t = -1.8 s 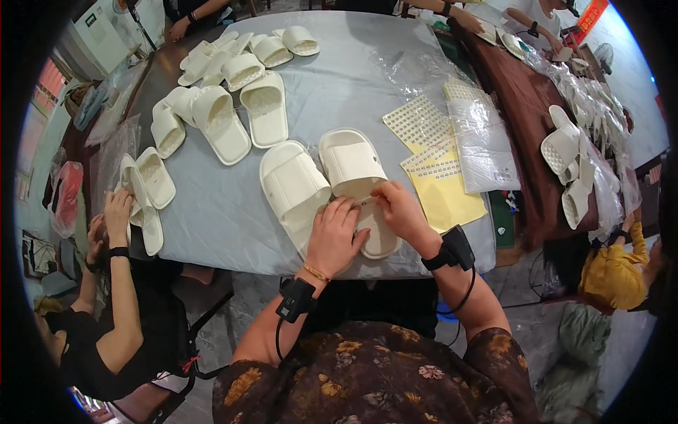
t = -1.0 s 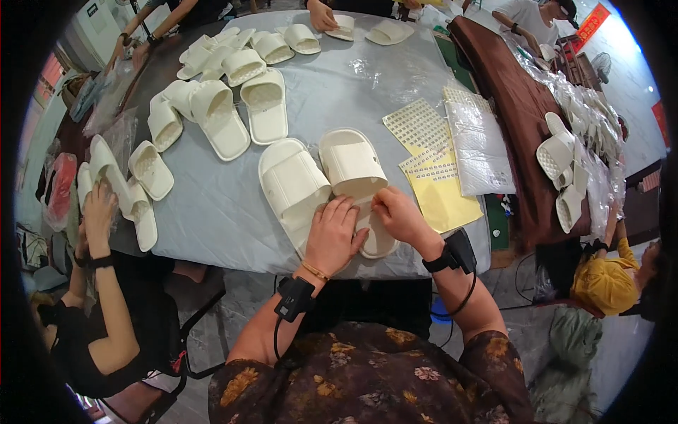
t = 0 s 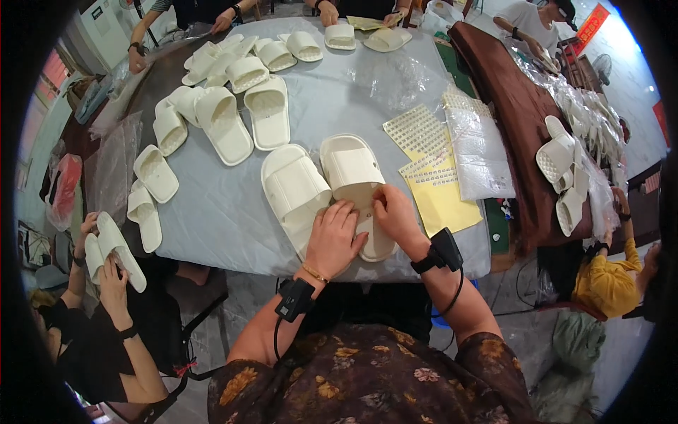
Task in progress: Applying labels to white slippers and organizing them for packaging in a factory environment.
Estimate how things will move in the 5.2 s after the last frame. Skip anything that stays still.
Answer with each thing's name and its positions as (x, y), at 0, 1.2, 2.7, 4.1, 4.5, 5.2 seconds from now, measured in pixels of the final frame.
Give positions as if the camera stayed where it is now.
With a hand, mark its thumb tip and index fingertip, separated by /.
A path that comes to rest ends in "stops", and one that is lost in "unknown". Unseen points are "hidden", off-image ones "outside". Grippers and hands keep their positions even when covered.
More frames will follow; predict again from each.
white slipper with ribbed strap, left foot: (296, 197) (300, 198) (184, 128) stops
white slipper with ribbed strap, right foot: (356, 191) (360, 193) (225, 134) stops
white slipper with bumpy insole, left foot: hidden hidden (564, 174) (554, 162) (535, 127) (310, 217)
white slipper with bumpy insole, right foot: (555, 161) (555, 161) (555, 161) (540, 154) (528, 83) (324, 190)
left hand: (363, 234)/(356, 212) (357, 222)/(344, 200) (292, 242)/(282, 221) (315, 246)/(304, 228) (315, 244)/(304, 226) (274, 216)/(271, 202)
right hand: (373, 203)/(377, 194) (388, 225)/(388, 216) (572, 203)/(584, 198) (558, 161)/(554, 153) (541, 103)/(536, 99) (385, 199)/(382, 187)

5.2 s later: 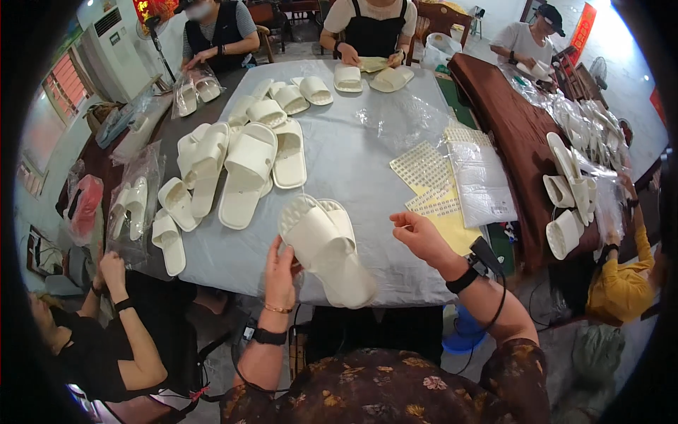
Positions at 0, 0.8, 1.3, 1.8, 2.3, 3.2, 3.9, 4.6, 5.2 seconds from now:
white slipper with bumpy insole, left foot: (326, 249) (315, 233) (329, 230) stops
white slipper with bumpy insole, right foot: (339, 225) (376, 226) (375, 229) (377, 223) stops
left hand: (294, 248)/(291, 236) (297, 214)/(291, 208) (358, 270)/(356, 247) (377, 272)/(371, 244) (379, 267)/(370, 237) (382, 267)/(374, 241) (380, 270)/(373, 241) (380, 270)/(372, 241) (374, 265)/(369, 238)
right hand: (394, 231)/(391, 221) (399, 217)/(402, 215) (393, 260)/(390, 252) (387, 260)/(390, 262) (388, 258)/(389, 258) (388, 266)/(395, 264) (388, 242)/(391, 241) (396, 254)/(384, 239) (402, 243)/(393, 231)

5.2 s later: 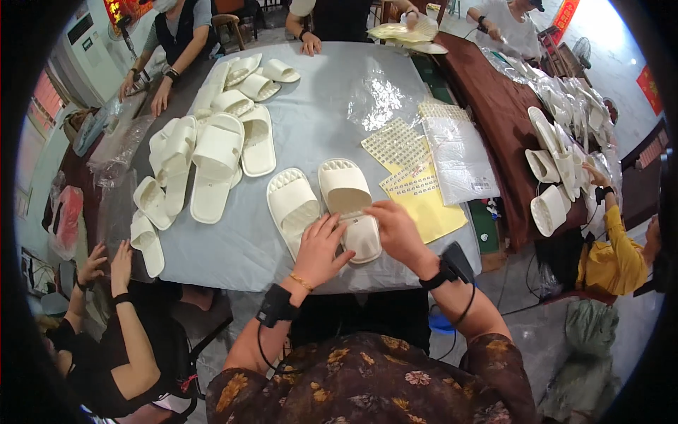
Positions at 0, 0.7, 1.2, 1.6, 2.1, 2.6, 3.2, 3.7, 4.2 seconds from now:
white slipper with bumpy insole, left foot: (296, 212) (289, 207) (246, 181) (246, 182) (158, 171) (188, 180) stops
white slipper with bumpy insole, right foot: (349, 208) (332, 208) (294, 187) (293, 189) (196, 166) (218, 165) stops
white slipper with quilted insole, left foot: (542, 166) (542, 166) (542, 166) (542, 166) (542, 166) (542, 166) (542, 166) (536, 164) (468, 124)
white slipper with quilted insole, right foot: (550, 210) (550, 210) (550, 210) (550, 210) (550, 210) (550, 210) (545, 202) (540, 202) (431, 156)
left hand: (349, 250)/(342, 222) (340, 214)/(311, 196) (302, 194)/(274, 179) (300, 192)/(273, 181) (187, 168)/(176, 149) (162, 204)/(119, 160) (301, 277)/(296, 251) (330, 282)/(326, 262) (347, 273)/(332, 239)
right hand: (376, 225)/(366, 213) (400, 245)/(395, 238) (400, 248)/(394, 241) (402, 245)/(396, 240) (380, 247)/(377, 242) (546, 199)/(558, 189) (550, 183)/(551, 186) (544, 177)/(543, 176) (478, 161)/(468, 141)

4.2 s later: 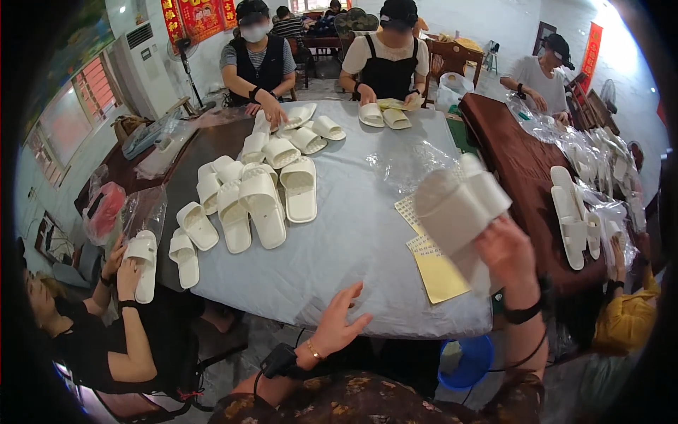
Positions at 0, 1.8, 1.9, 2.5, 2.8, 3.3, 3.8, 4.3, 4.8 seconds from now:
white slipper with quilted insole, left foot: (482, 194) (321, 257) (321, 256) stops
white slipper with quilted insole, right foot: (453, 220) (369, 258) (369, 258) (365, 254) stops
left hand: (368, 316)/(361, 285) (362, 300)/(363, 273) (361, 300)/(363, 274) (366, 305)/(367, 280) stops
right hand: (497, 226)/(490, 207) (392, 283)/(388, 266) (392, 283)/(389, 266) (387, 287)/(388, 281) (393, 291)/(393, 285) (393, 288)/(394, 284) (391, 280)/(392, 280) (388, 282)/(392, 282) (390, 278)/(391, 276)

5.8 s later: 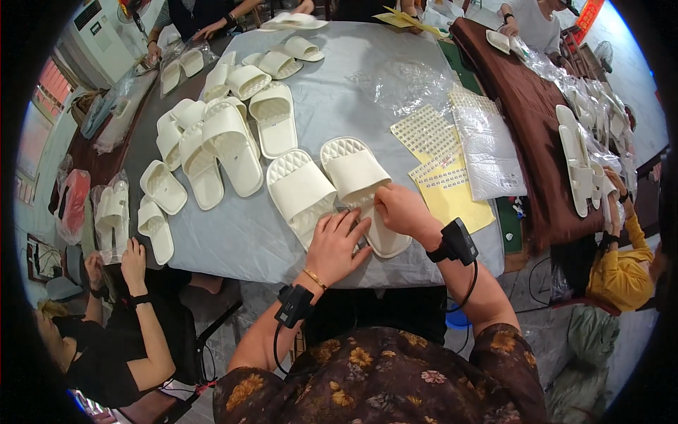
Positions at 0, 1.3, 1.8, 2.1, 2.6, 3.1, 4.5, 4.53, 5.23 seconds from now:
white slipper with quilted insole, left foot: (303, 195) (300, 203) (181, 110) (187, 129) (181, 140) stops
white slipper with quilted insole, right foot: (362, 192) (357, 200) (227, 118) (232, 130) (226, 127) stops
white slipper with strap badge, left foot: (594, 173) (594, 173) (594, 173) (594, 173) (594, 173) (614, 125) (327, 208) (323, 200) (323, 200)
white slipper with strap badge, right foot: (576, 170) (576, 170) (576, 170) (576, 170) (571, 165) (600, 113) (381, 205) stops
left hand: (368, 248)/(367, 220) (363, 206)/(336, 197) (219, 122)/(204, 122) (225, 166)/(213, 141) (270, 230)/(254, 206) (303, 244)/(296, 218) (354, 260)/(346, 236) (359, 258)/(353, 234) (382, 251)/(370, 224)
right hand: (381, 205)/(381, 203) (394, 226)/(397, 217) (386, 223)/(386, 213) (530, 186)/(532, 181) (583, 185)/(580, 184) (630, 175)/(625, 159) (391, 210)/(387, 204) (389, 223)/(384, 219) (384, 225)/(384, 220)

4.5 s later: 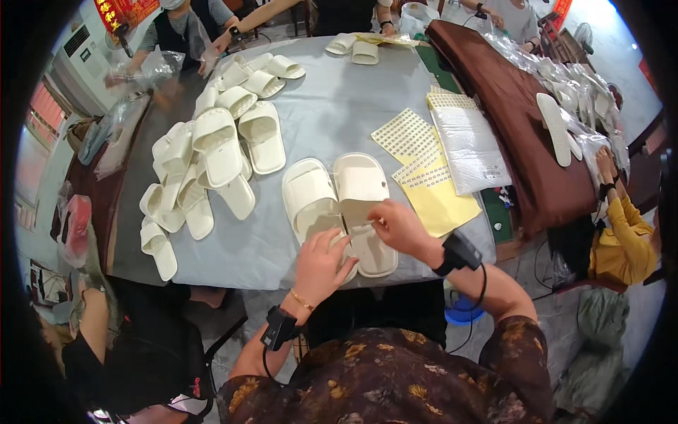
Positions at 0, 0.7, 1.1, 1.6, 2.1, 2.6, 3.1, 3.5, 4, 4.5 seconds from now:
left hand: (351, 259)/(343, 236) (373, 251)/(359, 226) (373, 250)/(358, 224) (370, 250)/(358, 225) (372, 251)/(359, 225) (374, 251)/(360, 225) (374, 251)/(359, 224) (375, 251)/(360, 224) (371, 247)/(360, 221) (351, 221)/(336, 211)
right hand: (377, 224)/(372, 219) (373, 226)/(373, 221) (371, 222)/(372, 220) (371, 219)/(372, 218) (373, 222)/(376, 222) (383, 222)/(385, 219) (378, 223)/(382, 222) (382, 218)/(386, 213) (378, 218)/(384, 212) (389, 229)/(389, 224)

